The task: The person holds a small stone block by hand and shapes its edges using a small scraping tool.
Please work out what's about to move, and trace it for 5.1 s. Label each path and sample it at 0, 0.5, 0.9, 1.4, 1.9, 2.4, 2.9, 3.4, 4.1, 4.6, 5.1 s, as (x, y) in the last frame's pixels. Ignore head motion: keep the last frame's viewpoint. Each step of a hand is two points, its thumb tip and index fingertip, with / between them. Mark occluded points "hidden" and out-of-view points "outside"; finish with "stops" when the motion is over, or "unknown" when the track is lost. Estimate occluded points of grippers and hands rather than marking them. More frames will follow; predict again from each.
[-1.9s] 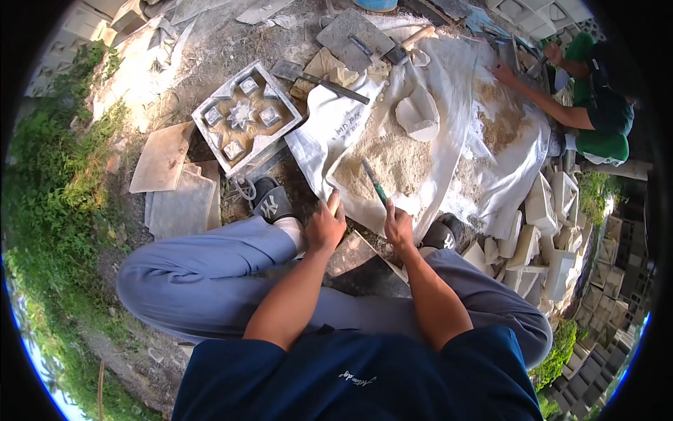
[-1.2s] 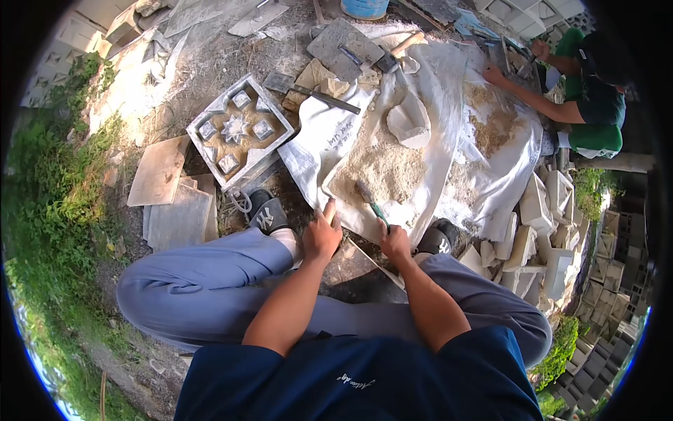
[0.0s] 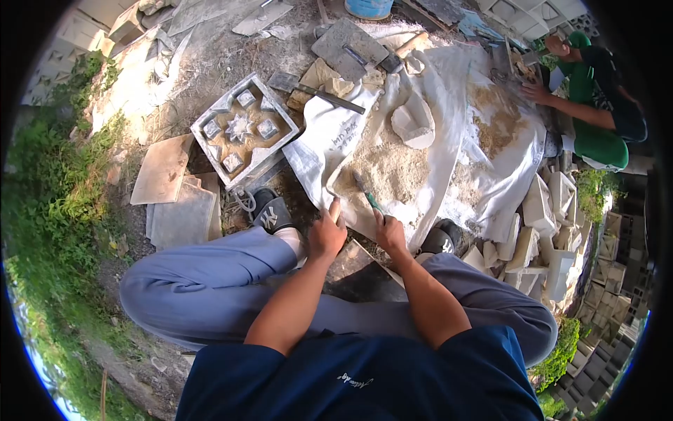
green-handled brush: (368, 196) (359, 187) (361, 187) (361, 192) (355, 205) (352, 199) (356, 193) (361, 190) (374, 187) (371, 191) (362, 193)

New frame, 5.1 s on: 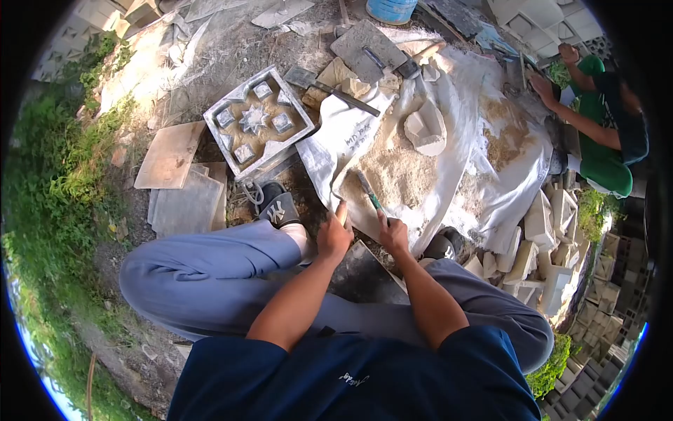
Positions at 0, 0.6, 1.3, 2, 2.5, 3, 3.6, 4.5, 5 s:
green-handled brush: (371, 195) (375, 189) (371, 189) (364, 193) (373, 190) (363, 201) (375, 189) (433, 213) (407, 203)
wooden-handled trowel: (338, 188) (337, 189) (338, 189) (337, 189) (337, 189) (337, 189) (336, 190) (374, 175) (381, 184)
left hand: (349, 219)/(338, 209) (348, 222)/(343, 204) (347, 222)/(335, 209) (349, 223)/(341, 205) (347, 222)/(336, 210) (348, 223)/(343, 203) (348, 225)/(339, 208) (373, 208)/(358, 207) (378, 212)/(362, 211)
right hand: (380, 211)/(387, 231) (381, 207)/(381, 222) (380, 208)/(383, 227) (375, 211)/(381, 230) (381, 208)/(385, 227) (377, 215)/(383, 231) (383, 207)/(383, 227) (429, 227)/(414, 247) (409, 219)/(399, 242)

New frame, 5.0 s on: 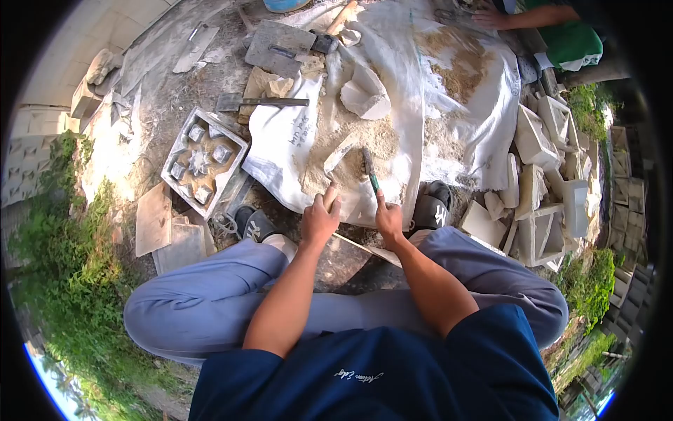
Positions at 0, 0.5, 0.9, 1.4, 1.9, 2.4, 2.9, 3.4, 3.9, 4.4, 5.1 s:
right hand: (379, 191)/(380, 218) (390, 200)/(398, 221) (381, 197)/(389, 215) (382, 204)/(393, 218) (384, 195)/(393, 216) (382, 198)/(392, 216) (380, 197)/(390, 215) (381, 193)/(389, 213) (381, 197)/(387, 213) (381, 199)/(390, 216) (386, 192)/(396, 214)

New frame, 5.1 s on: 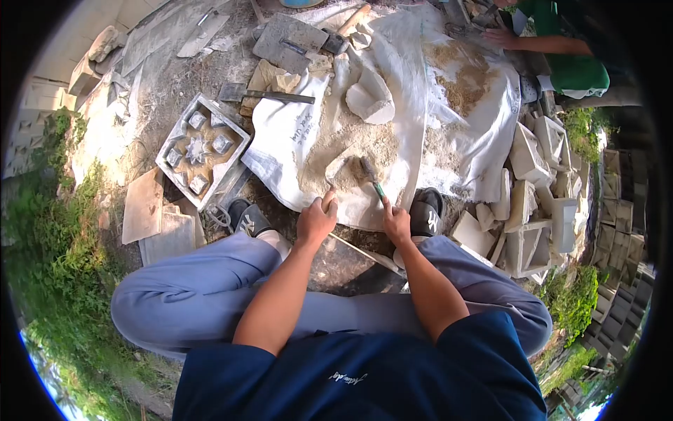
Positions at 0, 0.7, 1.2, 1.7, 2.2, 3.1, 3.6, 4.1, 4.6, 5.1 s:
green-handled brush: (374, 182) (379, 183) (377, 176) (397, 160) (396, 168) (403, 164) (406, 157) (395, 165) (394, 153) (393, 159)
wooden-handled trowel: (331, 174) (331, 174) (331, 173) (333, 172) (333, 173) (334, 171) (346, 161) (359, 145) stops
left hand: (335, 201)/(324, 208) (335, 201)/(323, 208) (335, 201)/(324, 208) (334, 201)/(325, 208) (337, 200)/(326, 206) (336, 201)/(325, 207) (347, 188)/(335, 194) (359, 169)/(345, 168) stops
right hand: (383, 196)/(391, 219) (388, 199)/(392, 219) (386, 193)/(392, 219) (397, 183)/(395, 206) (400, 186)/(401, 208) (405, 182)/(401, 204) (405, 179)/(400, 198) (397, 181)/(395, 203) (399, 171)/(397, 197) (396, 178)/(394, 199)

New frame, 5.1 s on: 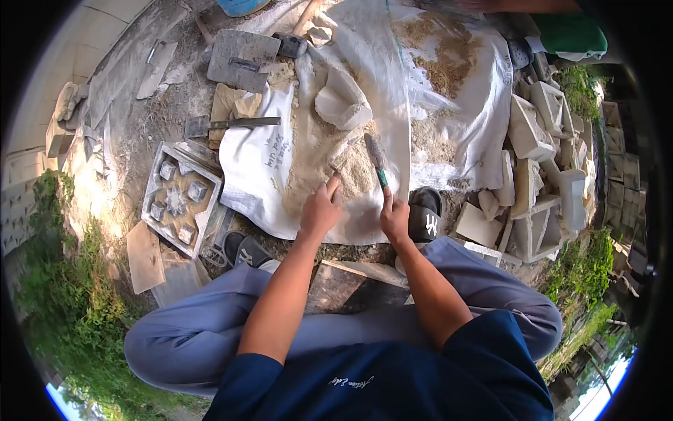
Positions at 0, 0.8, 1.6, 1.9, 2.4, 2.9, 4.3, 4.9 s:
green-handled brush: (379, 166) (373, 165) (371, 162) (373, 164) (380, 151) (385, 143) (378, 149) (374, 162)
right hand: (384, 189)/(386, 209) (382, 182)/(385, 205) (383, 182)/(387, 204) (383, 183)/(387, 207) (389, 176)/(392, 199) (389, 168)/(390, 190) (383, 176)/(382, 199) (386, 179)/(384, 202)

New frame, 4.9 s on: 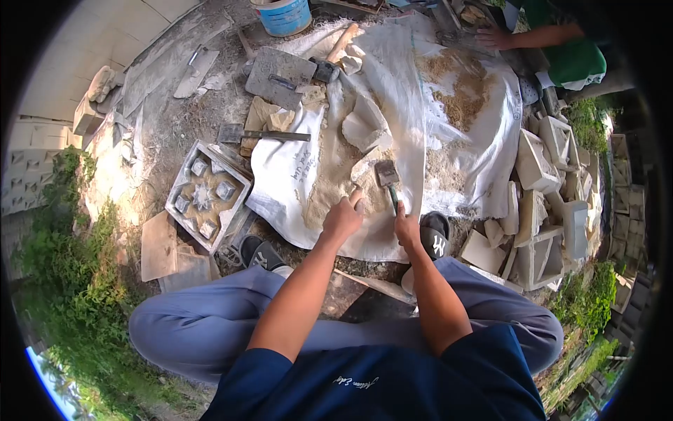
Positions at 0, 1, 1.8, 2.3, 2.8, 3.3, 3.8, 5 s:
green-handled brush: (390, 185) (338, 212) (332, 195) (330, 182) (333, 191) (340, 180) (345, 180) (341, 175)
wooden-handled trowel: (356, 174) (293, 218) (295, 206) stops
left hand: (361, 202)/(352, 202) (305, 240)/(298, 244) (309, 231)/(299, 233) stops
right hand: (400, 201)/(396, 223) (347, 228)/(362, 241) (339, 204)/(355, 223) (338, 197)/(350, 217) (339, 201)/(355, 223) (350, 194)/(361, 219) (349, 197)/(358, 220) (346, 187)/(359, 211)

